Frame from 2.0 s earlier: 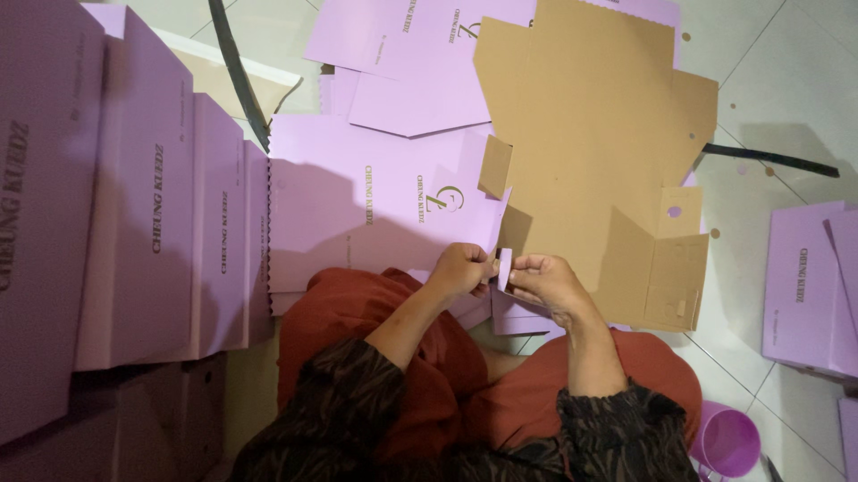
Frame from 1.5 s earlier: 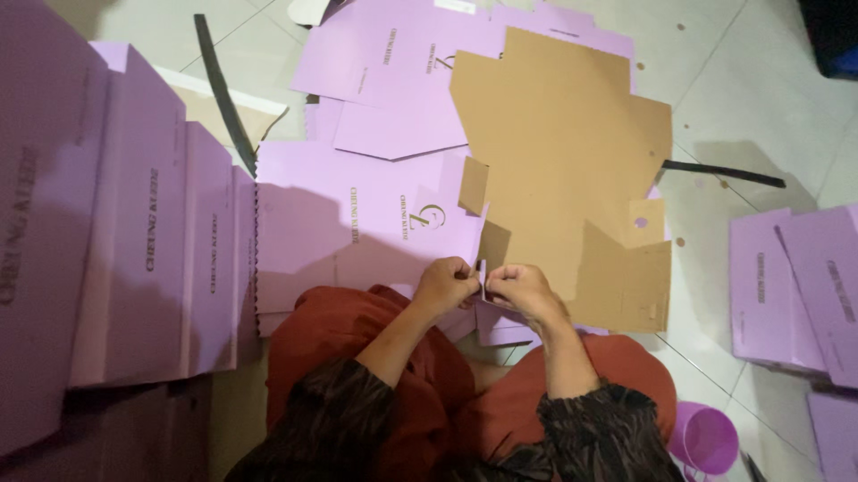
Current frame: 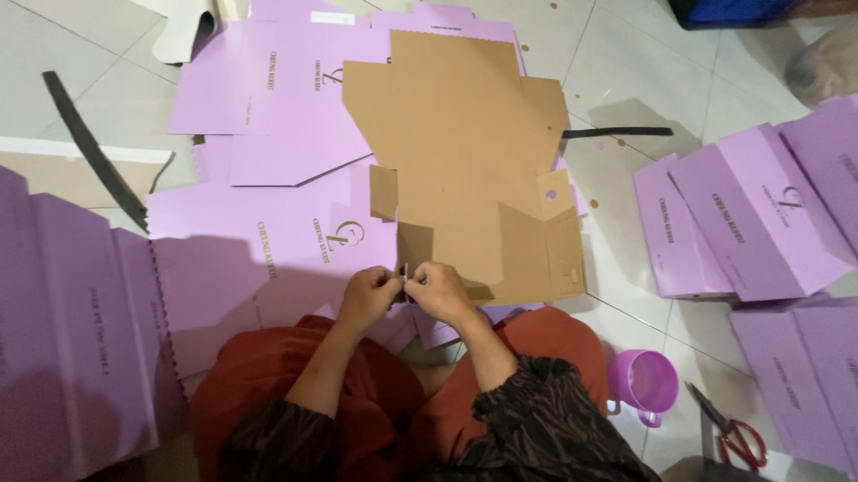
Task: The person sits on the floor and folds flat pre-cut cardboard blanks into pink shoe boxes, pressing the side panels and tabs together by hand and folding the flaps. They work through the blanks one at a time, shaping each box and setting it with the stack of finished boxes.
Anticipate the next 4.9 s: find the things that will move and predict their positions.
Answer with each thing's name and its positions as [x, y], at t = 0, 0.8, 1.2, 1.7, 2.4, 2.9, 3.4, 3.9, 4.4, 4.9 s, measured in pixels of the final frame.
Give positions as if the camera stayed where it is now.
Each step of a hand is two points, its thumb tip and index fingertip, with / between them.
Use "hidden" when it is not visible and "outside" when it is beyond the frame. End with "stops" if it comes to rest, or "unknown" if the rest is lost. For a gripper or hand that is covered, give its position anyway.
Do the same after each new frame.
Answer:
pink and brown cardboard shoe box blank: [466, 167] [459, 165] [468, 177] [454, 177] [447, 179] [445, 177] [443, 182] [440, 185] [447, 177] [447, 177]
left hand: [396, 282]/[396, 290] [393, 285]/[393, 290] [396, 291]/[392, 294] [391, 288]/[389, 292] [388, 292]/[381, 293] [395, 292]/[387, 297] [390, 301]/[385, 306] stops
right hand: [409, 284]/[417, 285] [397, 287]/[405, 285] [405, 293]/[410, 295] [408, 288]/[409, 293] [403, 289]/[405, 296] [394, 287]/[398, 296] [403, 291]/[400, 300] [402, 293]/[399, 302] [399, 294]/[403, 297] [390, 307]/[397, 301]

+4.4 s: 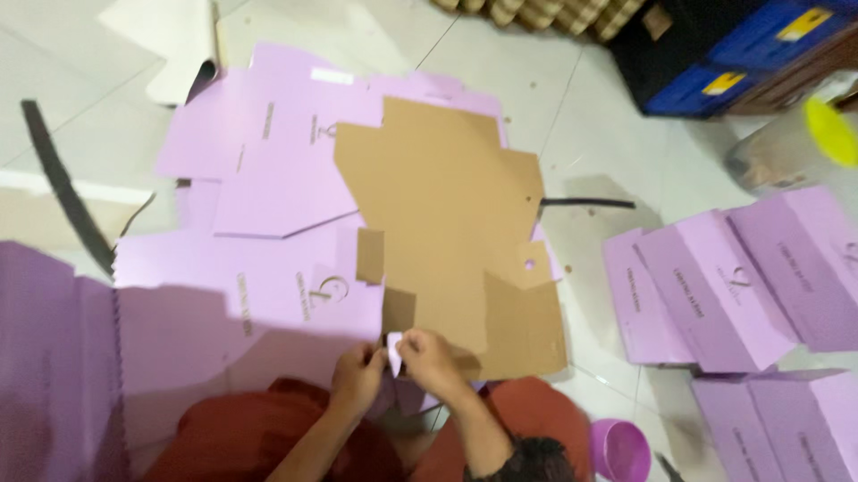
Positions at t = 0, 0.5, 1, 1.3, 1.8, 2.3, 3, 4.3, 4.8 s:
left hand: [383, 349]/[381, 351] [387, 351]/[384, 358] [395, 349]/[387, 352] [396, 348]/[392, 351] [400, 346]/[399, 346] [404, 333]/[395, 346] [389, 326]/[376, 342] [387, 343]/[370, 334] [321, 311]/[312, 303]
right hand: [401, 341]/[404, 345] [395, 355]/[401, 349] [404, 350]/[400, 348] [405, 348]/[403, 345] [412, 348]/[406, 342] [409, 344]/[413, 346] [396, 343]/[394, 344] [396, 346]/[382, 339] [413, 321]/[401, 316]

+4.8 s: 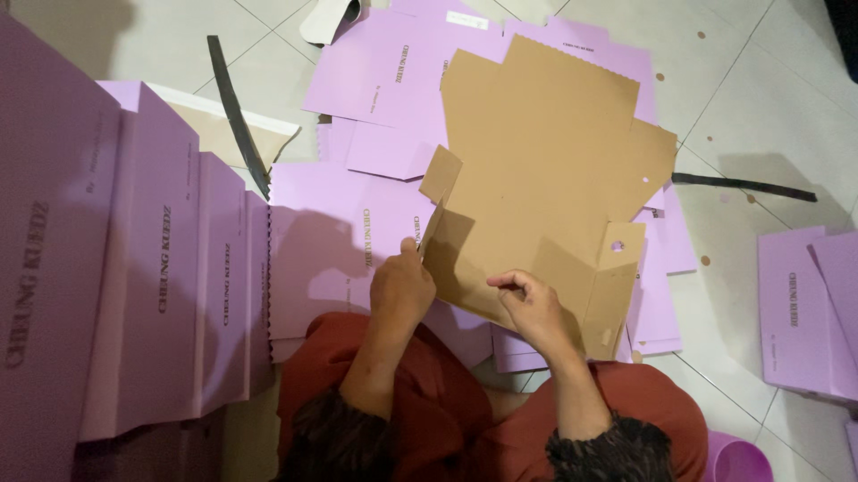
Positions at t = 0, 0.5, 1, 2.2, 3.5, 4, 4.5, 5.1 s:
pink and brown cardboard shoe box blank: [552, 198] [533, 192] [536, 190] [518, 188] [523, 150] [529, 148] [515, 161] [525, 147]
left hand: [418, 267]/[410, 257] [422, 275]/[415, 273] [426, 279]/[429, 279] [442, 211]/[429, 211] [427, 196]/[343, 144] [426, 194]/[393, 143] [407, 183]/[405, 149] [389, 155]/[397, 158]
right hand: [505, 294]/[493, 286] [600, 265]/[644, 241] [601, 282]/[597, 276] [576, 232]/[561, 236] [629, 201]/[711, 142] [610, 202]/[663, 152] [620, 201]/[630, 151] [644, 200]/[664, 153]

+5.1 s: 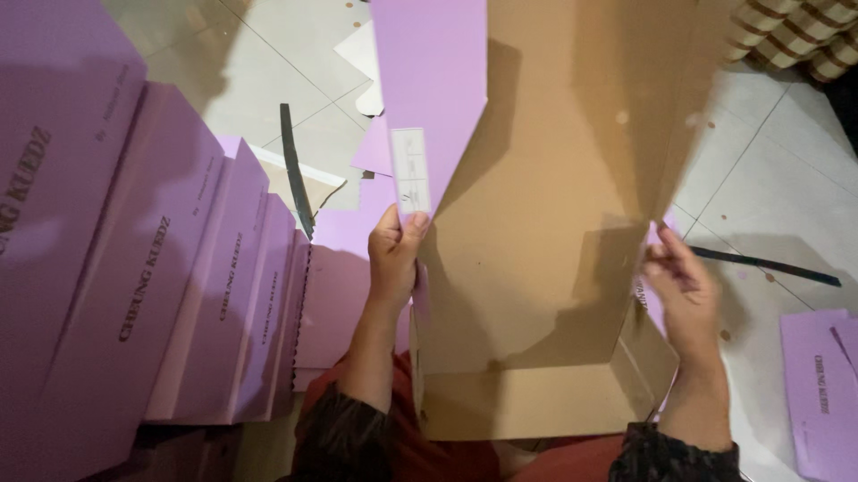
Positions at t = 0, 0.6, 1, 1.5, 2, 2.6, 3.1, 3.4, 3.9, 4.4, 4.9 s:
pink and brown cardboard shoe box blank: [539, 214] [507, 229] [527, 236] [540, 245] [589, 269] [511, 248] [537, 232] [550, 232] [540, 223] [576, 215] [553, 215]
left hand: [420, 213]/[426, 215] [505, 291]/[504, 288] [527, 335]/[525, 324] [464, 279]/[465, 266] [518, 334]/[526, 264] [416, 233]/[399, 213] [498, 284]/[497, 226] [484, 300]/[517, 235] [450, 278]/[458, 206] [503, 286]/[499, 230] [487, 276]/[470, 236]
right hand: [650, 270]/[667, 229] [565, 284]/[581, 247] [506, 316]/[508, 287] [514, 335]/[505, 321] [499, 342]/[495, 323] [573, 401]/[551, 345] [529, 343]/[513, 328] [537, 338]/[529, 327] [571, 286]/[567, 279] [575, 291]/[567, 284] [567, 290]/[563, 282]

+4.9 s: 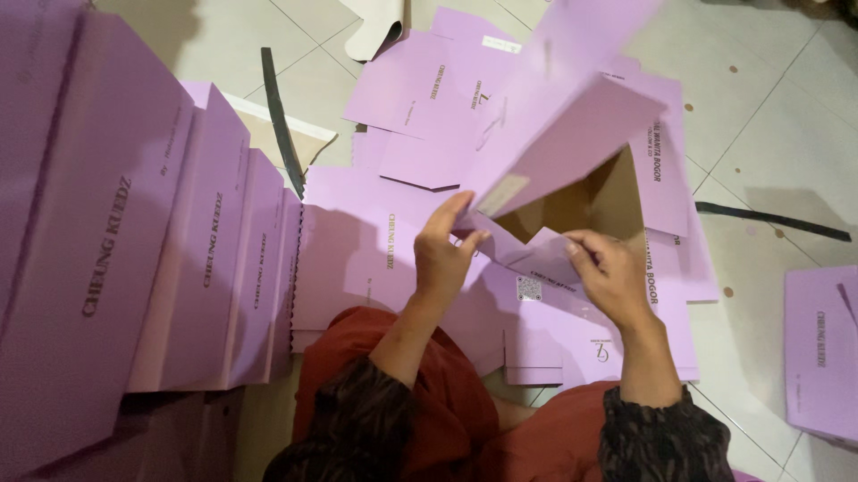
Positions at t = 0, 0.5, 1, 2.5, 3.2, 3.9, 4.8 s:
pink and brown cardboard shoe box blank: [556, 167] [477, 148] [610, 166] [547, 178] [490, 182] [548, 168] [577, 204]
left hand: [485, 233]/[467, 192] [479, 216]/[453, 180] [498, 267]/[515, 209] [449, 224]/[451, 193] [471, 233]/[464, 185] [501, 286]/[504, 283] [468, 263]/[472, 249]
right hand: [569, 247]/[565, 239] [558, 255]/[556, 244] [532, 258]/[532, 247] [629, 222]/[670, 191] [608, 271]/[600, 265] [600, 267]/[599, 236] [580, 242]/[605, 232]

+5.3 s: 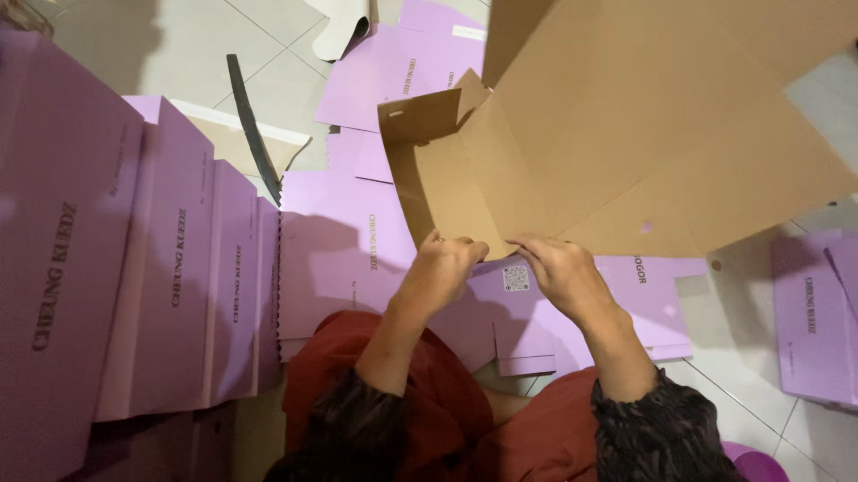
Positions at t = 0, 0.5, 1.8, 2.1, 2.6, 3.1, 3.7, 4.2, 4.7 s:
pink and brown cardboard shoe box blank: [570, 154] [540, 148] [494, 163] [502, 159] [506, 161] [507, 158] [494, 164] [475, 180] [475, 180]
left hand: [467, 260]/[475, 259] [510, 256]/[507, 245] [508, 248]/[494, 249] [503, 246]/[498, 252] [504, 248]/[503, 249] [499, 254]/[490, 258] [493, 249]/[487, 251] [491, 256]/[483, 267] [483, 263]/[487, 264]
right hand: [526, 252]/[516, 235] [509, 260]/[502, 232] [509, 260]/[510, 252] [491, 266]/[488, 265] [494, 265]/[494, 263] [492, 272]/[492, 267] [501, 278]/[499, 278] stops

